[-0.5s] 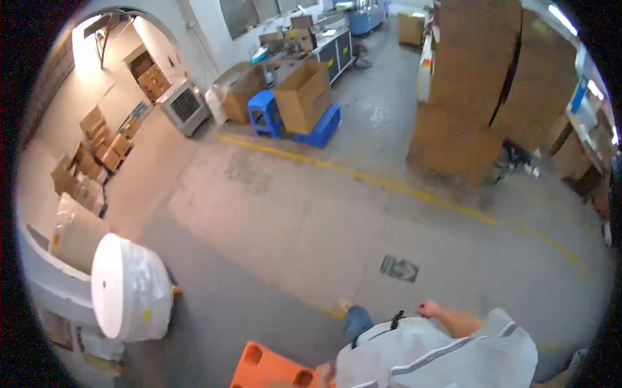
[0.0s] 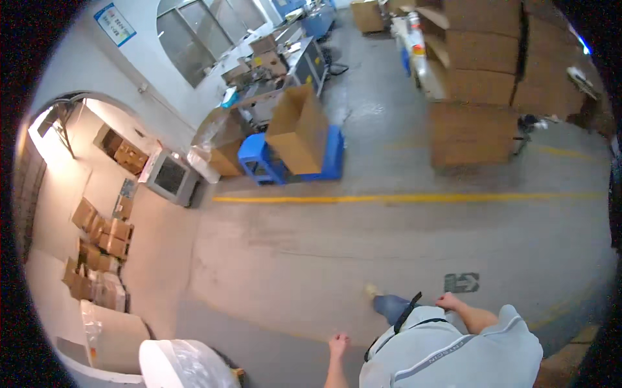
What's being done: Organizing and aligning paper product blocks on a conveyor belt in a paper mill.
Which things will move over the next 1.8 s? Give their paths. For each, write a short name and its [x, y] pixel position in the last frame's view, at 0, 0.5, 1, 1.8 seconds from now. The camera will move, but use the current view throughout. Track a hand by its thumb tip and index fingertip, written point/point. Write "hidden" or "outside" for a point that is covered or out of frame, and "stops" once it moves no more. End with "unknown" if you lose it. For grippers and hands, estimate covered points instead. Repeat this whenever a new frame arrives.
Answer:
left hand: [348, 332]/[349, 336] [285, 318]/[290, 322] [228, 240]/[231, 243] [222, 181]/[223, 186]
right hand: [437, 300]/[441, 302] [317, 219]/[321, 220] [300, 214]/[305, 217] [263, 147]/[267, 149]

